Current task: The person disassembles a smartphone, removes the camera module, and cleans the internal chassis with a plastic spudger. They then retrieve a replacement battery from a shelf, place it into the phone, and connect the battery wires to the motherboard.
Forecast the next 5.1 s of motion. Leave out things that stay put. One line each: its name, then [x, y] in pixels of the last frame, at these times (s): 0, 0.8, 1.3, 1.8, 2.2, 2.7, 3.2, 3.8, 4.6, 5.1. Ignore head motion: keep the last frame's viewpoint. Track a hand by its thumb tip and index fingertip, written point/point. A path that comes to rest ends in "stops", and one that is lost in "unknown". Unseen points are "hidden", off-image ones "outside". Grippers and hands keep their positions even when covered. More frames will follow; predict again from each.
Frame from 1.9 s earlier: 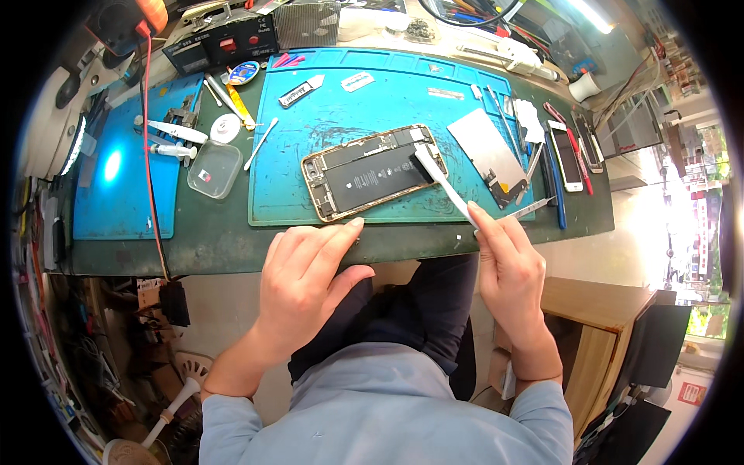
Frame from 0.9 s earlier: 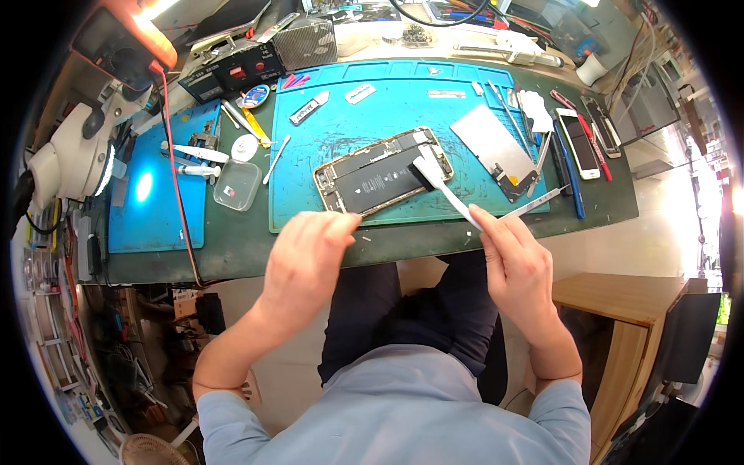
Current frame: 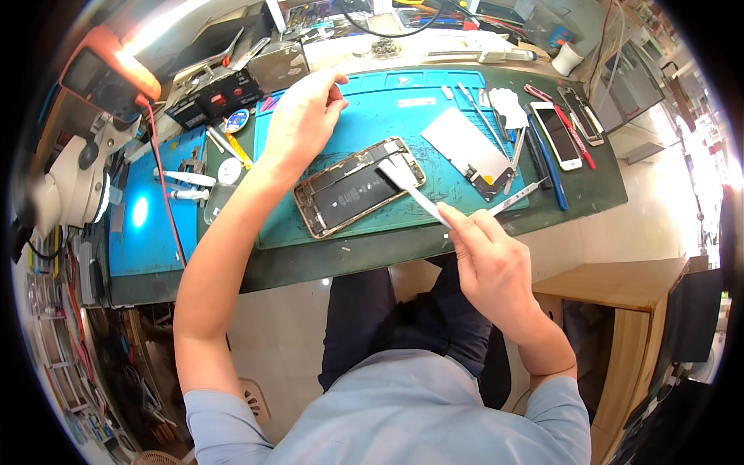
white-handled cleaning brush: [420, 198] [431, 185] [392, 243] [399, 210] [440, 152] [449, 156] [452, 156] [339, 214] [369, 211] [524, 120]
left hand: [340, 98]/[342, 83] [263, 198]/[259, 173] [264, 199]/[256, 171] [253, 201]/[244, 174] [312, 236]/[285, 174] [316, 240]/[288, 170] [315, 240]/[285, 168] [317, 241]/[272, 159] [293, 230]/[249, 159] [325, 274]/[287, 185]
right hand: [460, 240]/[447, 208] [472, 238]/[452, 201] [442, 285]/[414, 257] [454, 259]/[430, 222] [465, 194]/[453, 167] [476, 197]/[469, 169] [477, 199]/[469, 173] [394, 238]/[369, 209] [428, 242]/[402, 222] [542, 146]/[540, 129]

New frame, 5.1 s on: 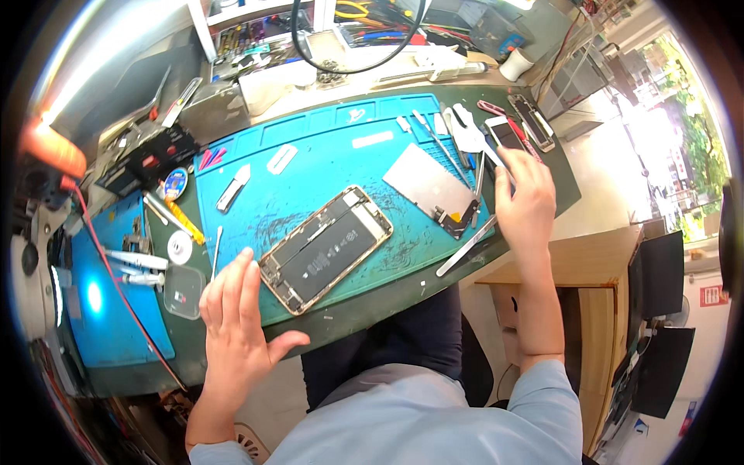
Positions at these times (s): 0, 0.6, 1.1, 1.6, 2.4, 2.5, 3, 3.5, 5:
phone screen with silver backplate: [431, 188] [437, 183] [578, 169] [540, 156] [289, 137] [278, 140] [307, 127] [317, 164] [345, 164]
silver metal tweezers: [466, 248] [466, 248] [494, 231] [486, 207] [474, 173] stops
left hand: [310, 341]/[249, 260] [348, 329]/[331, 292] [462, 256]/[463, 239] [436, 131]/[427, 123] [285, 181]/[269, 157] [277, 187]/[260, 163] [312, 255]/[272, 197] [312, 295]/[307, 235] [315, 237]/[318, 225]
right hand: [503, 170]/[501, 154] [443, 181]/[447, 178] [580, 165]/[564, 160] [526, 155]/[504, 139] [311, 168]/[309, 112] [301, 178]/[299, 117] [330, 166]/[333, 109] [353, 189]/[341, 142] [372, 138]/[374, 118]

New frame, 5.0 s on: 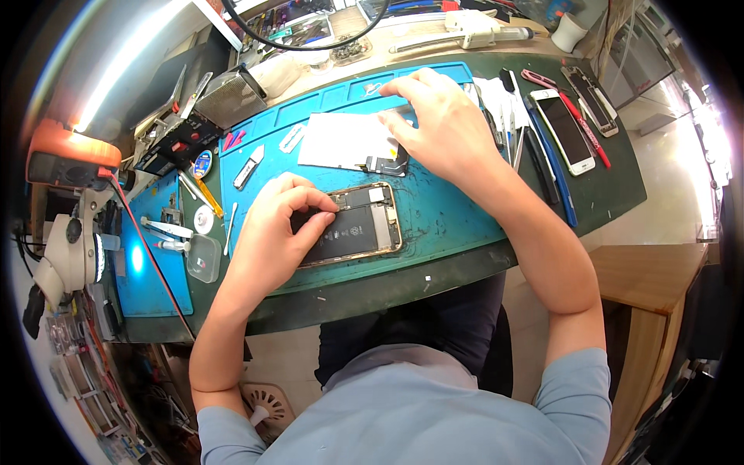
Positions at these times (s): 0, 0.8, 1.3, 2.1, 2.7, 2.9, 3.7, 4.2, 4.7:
bundle of cream power supply leads: [621, 22] [621, 22] [621, 22] [621, 22] [621, 22] [621, 22] [621, 22] outside hidden
left hand: [324, 218]/[327, 206] [328, 216]/[322, 211] [328, 218]/[338, 203] [324, 230]/[338, 208] [318, 301]/[327, 301] [351, 376]/[358, 368] [330, 245]/[330, 235] stops
right hand: [387, 114]/[391, 93] [380, 108]/[385, 89] [486, 12]/outside unknown

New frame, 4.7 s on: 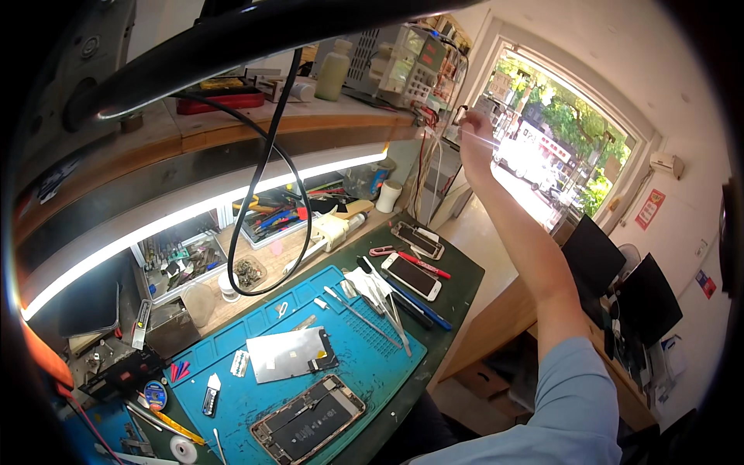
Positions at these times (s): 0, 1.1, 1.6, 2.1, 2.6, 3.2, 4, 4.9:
bundle of cream power supply leads: [456, 139] [425, 177] [430, 175] [435, 188] [467, 276] [485, 344] [462, 346] [468, 355]
left hand: [267, 447]/[263, 442] [269, 464]/[268, 461] [271, 456]/[270, 455] [280, 460]/[280, 460] outside outside [385, 446]/[369, 426] [303, 415]/[294, 404]
right hand: [464, 123]/[461, 115] [416, 180]/[414, 175] [418, 182]/[421, 178] [433, 196]/[435, 196] [473, 284]/[476, 289] [488, 337]/[481, 351] [472, 340]/[455, 355] [472, 344]/[460, 359]

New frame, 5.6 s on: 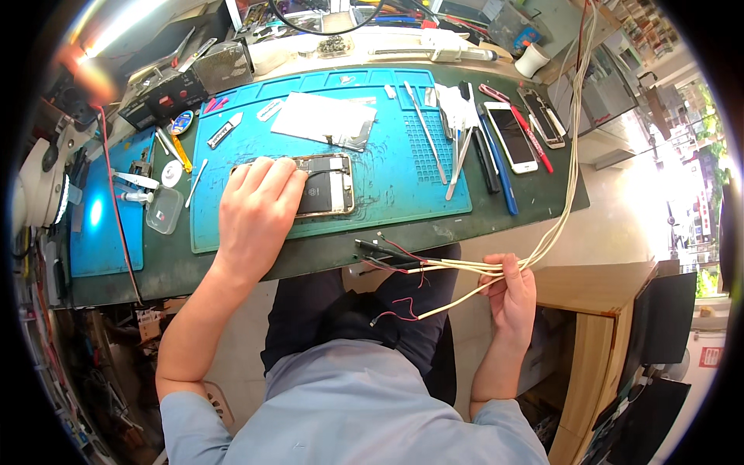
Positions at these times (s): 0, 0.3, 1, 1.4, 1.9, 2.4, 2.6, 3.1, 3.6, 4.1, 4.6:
bundle of cream power supply leads: [500, 270] [497, 270] [493, 273] [485, 262] [482, 268] [481, 265] [486, 271] [481, 237] [446, 205] [427, 186] [418, 201]
left hand: [293, 186]/[297, 177] [296, 178]/[300, 170] [315, 234]/[326, 206] [377, 276]/[378, 264] [376, 245]/[369, 251] [378, 240]/[369, 250] [379, 244]/[371, 253] [349, 240]/[345, 221] [296, 238]/[301, 197] [290, 241]/[303, 208] [288, 242]/[303, 205]
right hand: [512, 255]/[486, 260] [508, 255]/[482, 260] [498, 265]/[479, 264] [495, 255]/[469, 260] [491, 254]/[469, 263] [475, 267]/[473, 280] [478, 274]/[488, 282] [387, 226]/[376, 205] [338, 196]/[334, 185] [348, 198]/[339, 180] [334, 215]/[335, 210]

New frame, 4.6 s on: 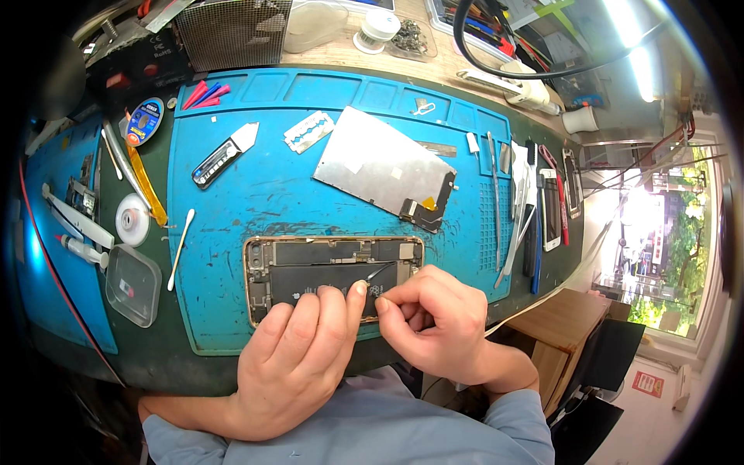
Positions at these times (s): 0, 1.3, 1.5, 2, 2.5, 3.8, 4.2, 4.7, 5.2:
bundle of cream power supply leads: [500, 324] [492, 320] [490, 321] [490, 321] [489, 323] [422, 368] [468, 379] [481, 371] [452, 360]
left hand: [325, 330]/[352, 292] [329, 328]/[347, 295] [327, 329]/[348, 295] [329, 326]/[348, 296] [328, 328]/[349, 296] [353, 340]/[364, 331] [367, 388]/[376, 375] [367, 380]/[379, 367] [366, 375]/[371, 363]
right hand: [387, 302]/[395, 303] [380, 302]/[398, 310] [380, 301]/[398, 310] [381, 300]/[399, 310] [381, 297]/[397, 308] [453, 391]/[453, 389] [383, 399]/[381, 388] [405, 389]/[404, 376] [407, 403]/[410, 389]

